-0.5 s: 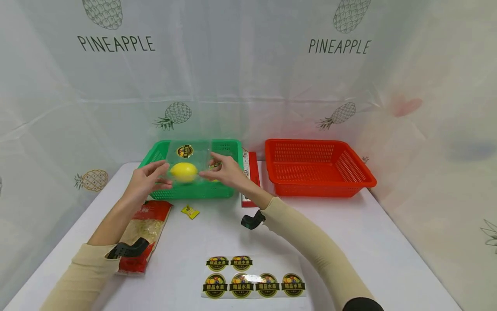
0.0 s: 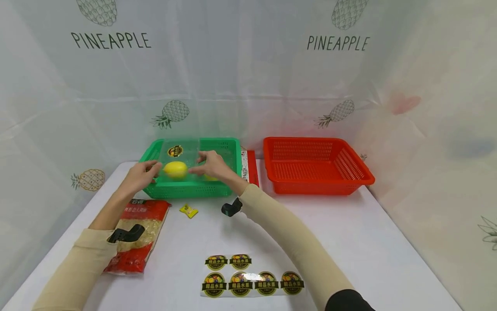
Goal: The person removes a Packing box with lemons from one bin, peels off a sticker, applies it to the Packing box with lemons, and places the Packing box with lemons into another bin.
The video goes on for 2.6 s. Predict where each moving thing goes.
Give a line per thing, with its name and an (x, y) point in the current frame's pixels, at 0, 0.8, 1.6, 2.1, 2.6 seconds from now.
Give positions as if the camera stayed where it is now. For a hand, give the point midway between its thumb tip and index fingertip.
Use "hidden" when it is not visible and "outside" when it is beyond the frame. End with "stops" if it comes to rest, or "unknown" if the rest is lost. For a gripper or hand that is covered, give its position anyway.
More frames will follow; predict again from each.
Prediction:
clear plastic box with lemon and sticker: (179, 159) (175, 164) (177, 164) (178, 166) (176, 169)

